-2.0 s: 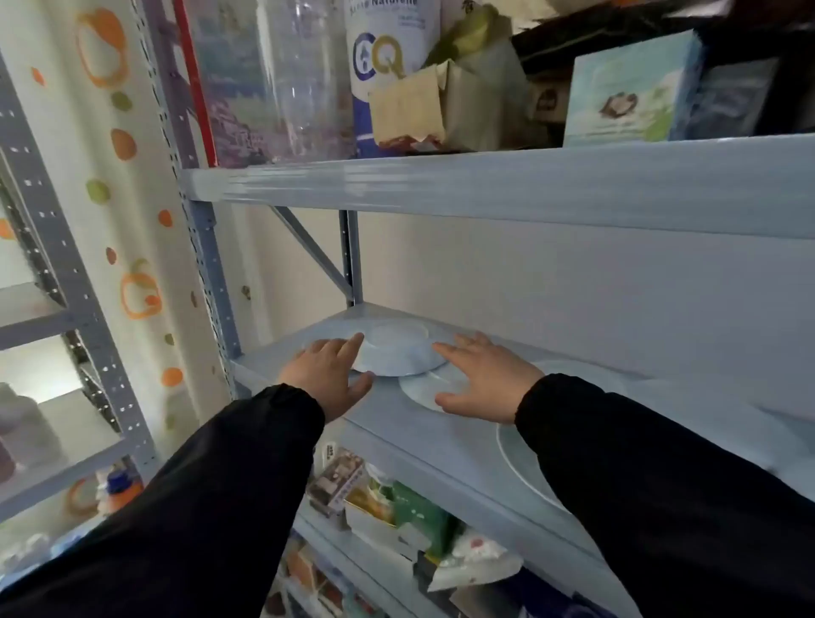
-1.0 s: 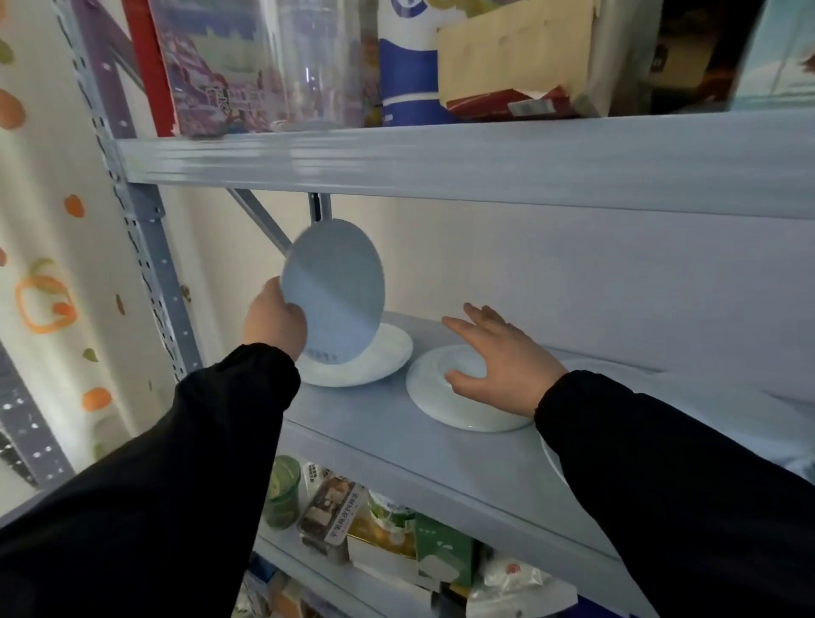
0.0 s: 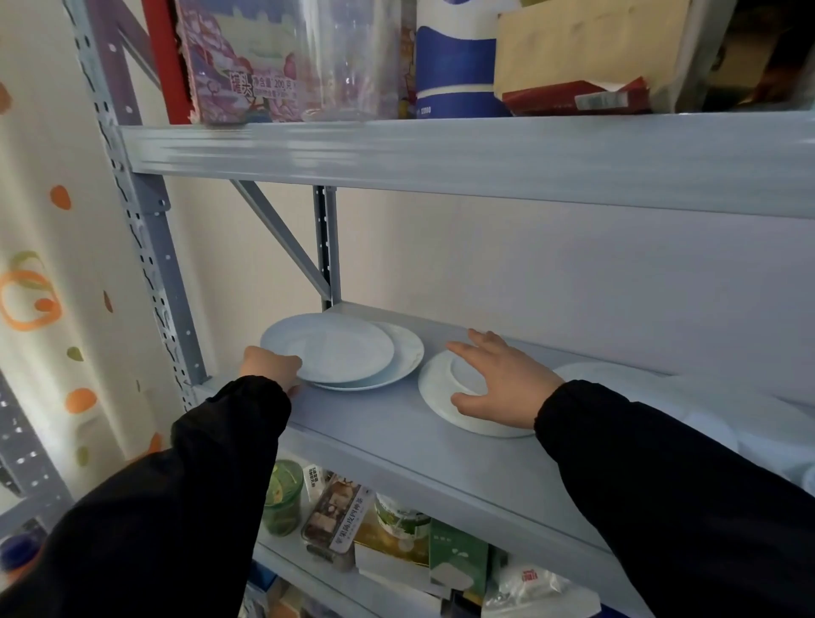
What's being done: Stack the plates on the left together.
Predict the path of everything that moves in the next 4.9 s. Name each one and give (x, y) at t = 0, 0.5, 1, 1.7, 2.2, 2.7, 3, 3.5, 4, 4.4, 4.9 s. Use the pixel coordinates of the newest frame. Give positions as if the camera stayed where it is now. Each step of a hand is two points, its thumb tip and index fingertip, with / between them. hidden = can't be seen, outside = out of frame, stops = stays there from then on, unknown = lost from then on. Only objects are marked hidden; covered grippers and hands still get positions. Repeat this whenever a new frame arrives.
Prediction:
pale blue plate: (327, 347) (298, 344) stops
white plate with lettering: (469, 392) (476, 387) (468, 408) (448, 429) (446, 291) (384, 331) (377, 344) (370, 346) (400, 345) stops
pale blue plate: (630, 390) (630, 390) (630, 390) (630, 390) (630, 390) (630, 390) (630, 390) (630, 390) (630, 390) (630, 390) (613, 405)
left hand: (293, 368)/(277, 363) (284, 353)/(241, 338) (331, 344)/(324, 310) (302, 358)/(293, 330) (275, 351)/(267, 317) (280, 357)/(276, 314) (276, 370)/(271, 326) (285, 370)/(281, 327) (396, 362)/(391, 322) (553, 392)/(552, 344) (622, 445)/(637, 393)
right hand: (453, 395)/(448, 337) (453, 412)/(453, 353) (430, 484)/(444, 397) (474, 486)/(450, 430) (504, 283)/(490, 271) (430, 346)/(426, 323) (429, 342)/(424, 335) (415, 341)/(417, 347) (481, 334)/(507, 296) (702, 326)/(696, 301) outside

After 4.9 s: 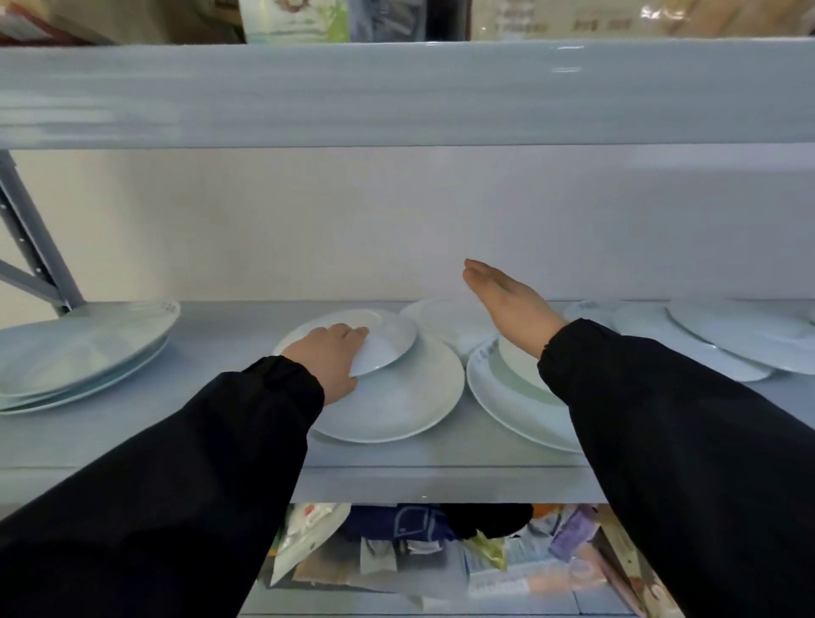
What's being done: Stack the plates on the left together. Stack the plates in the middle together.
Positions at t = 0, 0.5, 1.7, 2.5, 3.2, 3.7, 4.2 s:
pale blue plate: (357, 340) (345, 304) (0, 339) (27, 350) stops
large plate with lettering: (388, 395) (388, 395) (388, 395) (388, 395) (388, 395) (388, 395) (365, 375)
left hand: (350, 373)/(362, 325) (299, 329)/(316, 277) outside outside (244, 303)/(225, 253) (415, 374)/(405, 333) (434, 418)/(436, 376)
right hand: (470, 268)/(466, 257) (459, 281)/(451, 264) (186, 339)/(193, 299) (200, 337)/(207, 297) (393, 303)/(401, 264) (522, 306)/(520, 272) (502, 333)/(496, 296)

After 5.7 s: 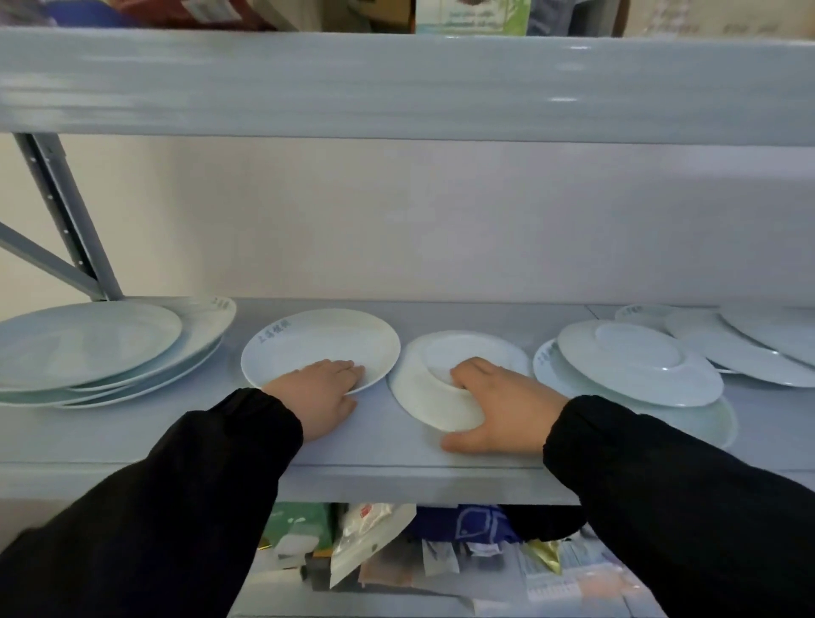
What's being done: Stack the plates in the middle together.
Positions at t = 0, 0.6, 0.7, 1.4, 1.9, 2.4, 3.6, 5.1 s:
large plate with lettering: (321, 349) (322, 348) (320, 349) (343, 408) stops
white plate with lettering: (458, 376) (448, 404) (463, 349) (410, 346) (398, 360) (418, 350) stops
large plate with lettering: (662, 410) (662, 410) (662, 410) (662, 410) (662, 410) (662, 410) (649, 408) (350, 315)
white plate with lettering: (638, 361) (638, 361) (638, 361) (638, 361) (638, 361) (638, 361) (638, 361) (607, 352)
left hand: (350, 393)/(359, 362) (350, 381)/(358, 367) (351, 390)/(362, 373) (294, 371)/(302, 358) (272, 366)/(281, 358) (317, 348)/(321, 331) (663, 461)/(652, 406) (295, 399)/(343, 363)
right hand: (440, 441)/(452, 385) (515, 418)/(467, 385) (537, 345)/(499, 314) (471, 341)/(454, 325) (466, 366)/(450, 358) (469, 326)/(482, 308) (650, 411)/(628, 335) (631, 398)/(588, 352)

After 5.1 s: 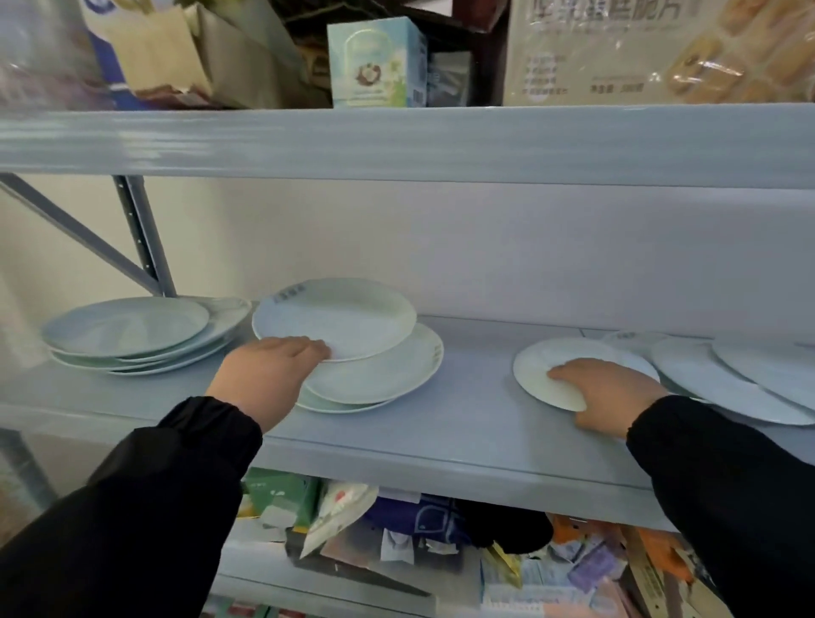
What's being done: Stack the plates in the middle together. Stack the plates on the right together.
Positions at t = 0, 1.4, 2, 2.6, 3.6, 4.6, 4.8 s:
large plate with lettering: (334, 319) (305, 353) stops
white plate with lettering: (579, 372) (560, 372) (560, 372) (553, 368) (532, 379) (540, 390) (540, 390)
left hand: (269, 380)/(312, 355) (398, 371)/(403, 333) (573, 388)/(561, 343) (632, 409)/(600, 351) (502, 389)/(498, 378) (590, 384)/(581, 326) (614, 390)/(608, 330)
right hand: (581, 414)/(549, 368) (538, 398)/(541, 343) (652, 416)/(649, 354) (717, 437)/(692, 367) (696, 393)/(680, 326) (746, 405)/(751, 334) (777, 431)/(776, 350)

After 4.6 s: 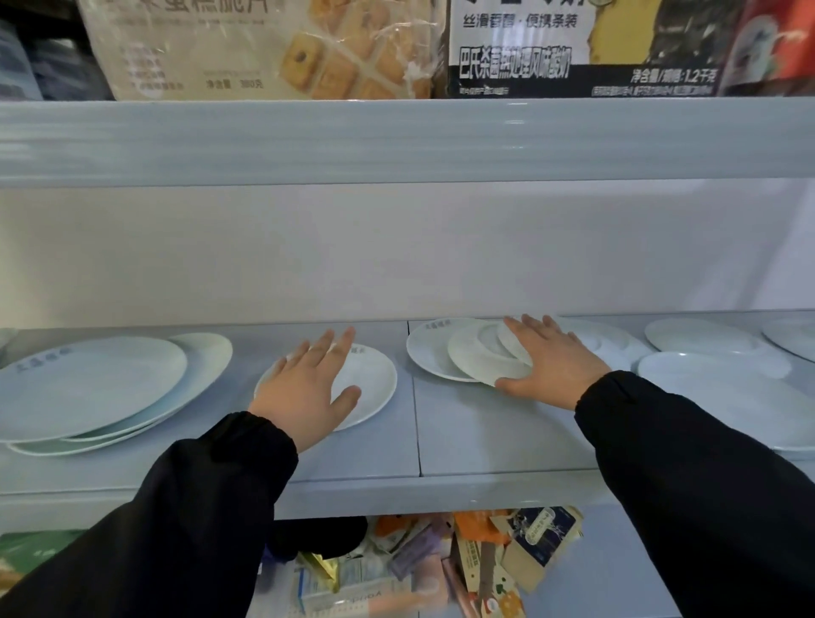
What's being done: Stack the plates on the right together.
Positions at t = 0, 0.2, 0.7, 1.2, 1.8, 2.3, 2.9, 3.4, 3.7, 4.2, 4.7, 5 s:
white plate with lettering: (560, 342) (551, 343) (558, 348) (545, 298) (385, 323) (347, 372) (395, 367) stops
white plate with lettering: (484, 353) (484, 353) (484, 353) (484, 353) (484, 353) (484, 353) (484, 353) (484, 353) (484, 353) (512, 352) (512, 310) (462, 283)
left hand: (355, 381)/(346, 324) (376, 384)/(369, 326) (415, 398)/(399, 343) (383, 396)/(365, 346) (264, 391)/(251, 344) (241, 396)/(228, 351) (265, 389)/(253, 345) (359, 379)/(347, 333) (457, 383)/(448, 334) (509, 385)/(539, 347) (467, 313)/(486, 276) (408, 294)/(421, 253)
right hand: (497, 381)/(508, 314) (525, 400)/(534, 326) (586, 375)/(546, 333) (603, 320)/(558, 279) (433, 318)/(424, 303) (395, 365)/(395, 363) (396, 356)/(418, 334) (465, 377)/(480, 320) (534, 395)/(546, 332) (609, 423)/(612, 351) (600, 414)/(602, 346) (556, 404)/(555, 338)

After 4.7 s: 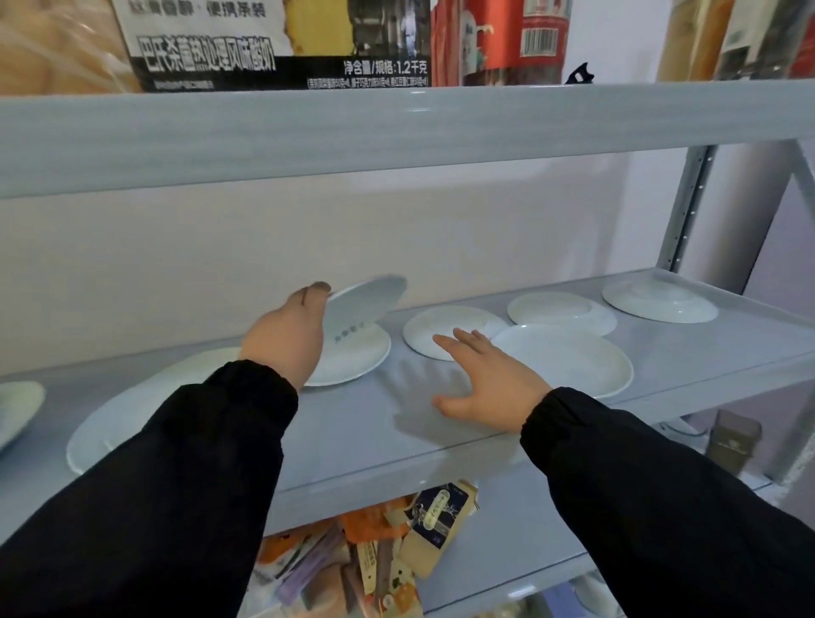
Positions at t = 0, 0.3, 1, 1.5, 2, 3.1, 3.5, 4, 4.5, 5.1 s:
white plate with lettering: (354, 307) (289, 288) (116, 352) (129, 403) (141, 403) (121, 406) stops
left hand: (298, 318)/(317, 277) (215, 308)/(230, 261) (50, 397)/(49, 367) (70, 443)/(39, 443) (79, 436)/(35, 412) (201, 390)/(182, 336) (203, 368)/(201, 313) (208, 380)/(214, 326) (268, 367)/(251, 325) (253, 386)/(224, 351)
right hand: (434, 397)/(436, 330) (391, 395)/(391, 329) (268, 409)/(270, 341) (258, 410)/(259, 344) (253, 411)/(254, 345) (302, 403)/(306, 337) (296, 385)/(304, 321) (289, 404)/(305, 338) (339, 388)/(342, 331) (346, 381)/(333, 368)

